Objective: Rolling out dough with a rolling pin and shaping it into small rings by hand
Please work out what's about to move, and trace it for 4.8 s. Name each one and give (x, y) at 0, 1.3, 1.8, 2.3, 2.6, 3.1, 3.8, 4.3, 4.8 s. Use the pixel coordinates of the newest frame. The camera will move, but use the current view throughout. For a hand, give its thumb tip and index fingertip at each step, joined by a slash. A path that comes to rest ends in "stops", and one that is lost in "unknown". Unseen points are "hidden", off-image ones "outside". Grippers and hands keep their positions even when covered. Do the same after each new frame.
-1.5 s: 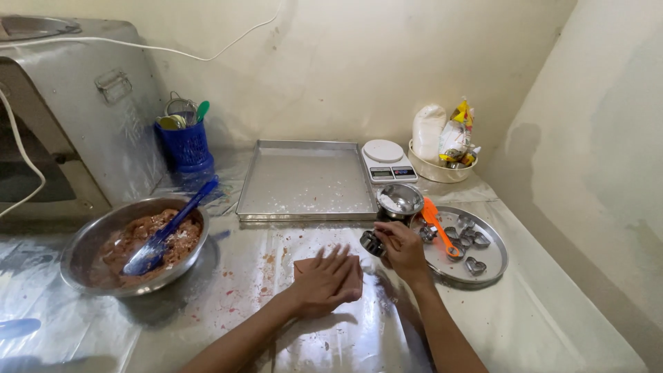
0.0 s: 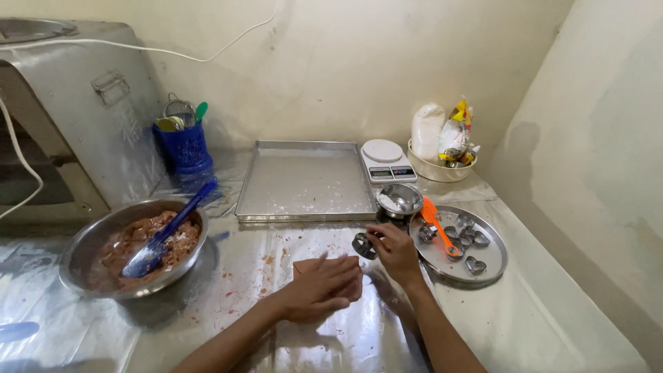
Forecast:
round metal ring cutter: (364, 246) (340, 268) stops
left hand: (349, 302)/(363, 268) (338, 287)/(336, 253) (337, 285)/(337, 252) stops
right hand: (367, 236)/(366, 227) (354, 273)/(349, 255) (355, 269)/(352, 256) (352, 277)/(348, 258) stops

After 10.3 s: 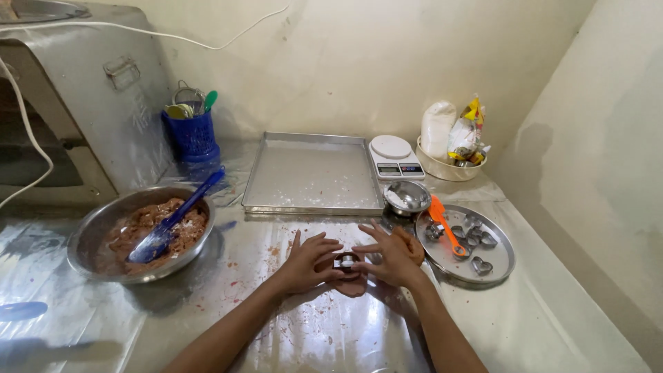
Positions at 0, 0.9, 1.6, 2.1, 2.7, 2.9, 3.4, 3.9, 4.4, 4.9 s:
left hand: (344, 276)/(343, 248) (348, 281)/(345, 253) (341, 283)/(342, 248) (341, 284)/(342, 249) (341, 284)/(342, 249) (342, 284)/(342, 251) (342, 286)/(342, 250) (343, 285)/(342, 248) (343, 286)/(340, 234) (343, 284)/(341, 235)
right hand: (356, 268)/(353, 253) (344, 262)/(345, 258) (346, 262)/(348, 257) (345, 264)/(349, 259) (346, 261)/(351, 261) (346, 260)/(352, 261) (356, 260)/(352, 256) (353, 263)/(347, 260) stops

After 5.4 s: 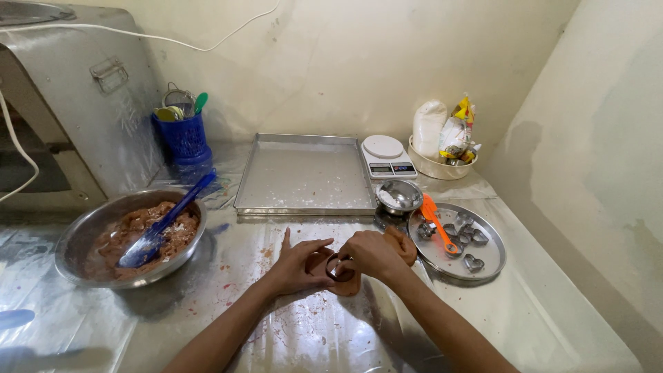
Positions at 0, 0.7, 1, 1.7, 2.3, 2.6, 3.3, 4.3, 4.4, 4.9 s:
round metal ring cutter: (339, 266) (338, 268) (338, 268) (347, 254) (366, 248) (360, 240) stops
left hand: (334, 286)/(332, 237) (334, 287)/(333, 240) (333, 288)/(332, 240) (332, 288)/(331, 242) (334, 286)/(333, 254) (329, 271)/(328, 251) (322, 265)/(325, 253) (329, 258)/(329, 247) (331, 261)/(330, 253) (324, 251)/(322, 255)
right hand: (342, 266)/(343, 263) (335, 264)/(346, 264) (339, 265)/(346, 263) (351, 246)/(357, 249) (365, 244)/(373, 246) (359, 239)/(368, 240) (349, 250)/(349, 242) (347, 252)/(343, 250) stops

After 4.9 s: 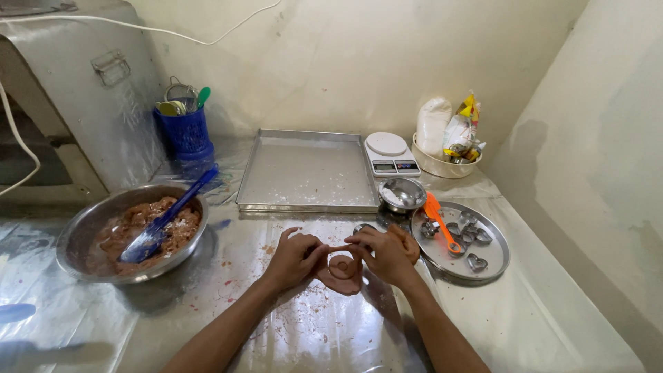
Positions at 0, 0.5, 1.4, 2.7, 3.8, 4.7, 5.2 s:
flattened brown dough sheet: (337, 271) (337, 272) (336, 272) (339, 275) (341, 275) (339, 258) (342, 253)
left hand: (328, 248)/(325, 251) (329, 253)/(327, 252) (318, 256)/(316, 253) (329, 262)/(335, 250) (335, 271)/(340, 245) (338, 262)/(337, 253) (338, 266)/(339, 243)
right hand: (350, 246)/(347, 243) (350, 261)/(348, 247) (356, 274)/(353, 257) (359, 281)/(361, 277) (351, 277)/(348, 258) (348, 253)/(341, 231) (350, 249)/(344, 224)

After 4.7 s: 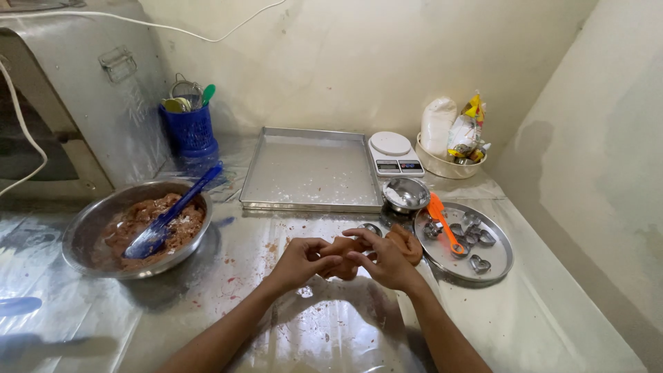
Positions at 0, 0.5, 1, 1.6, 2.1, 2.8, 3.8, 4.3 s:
flattened brown dough sheet: (342, 257) (345, 253) (352, 256) (386, 268) (383, 275) hidden hidden hidden
right hand: (350, 252)/(344, 230) (352, 248)/(347, 223) (364, 251)/(355, 228) (390, 262)/(382, 252) (370, 258)/(366, 249) (354, 255)/(348, 244) (349, 261)/(344, 235) (355, 257)/(348, 233)

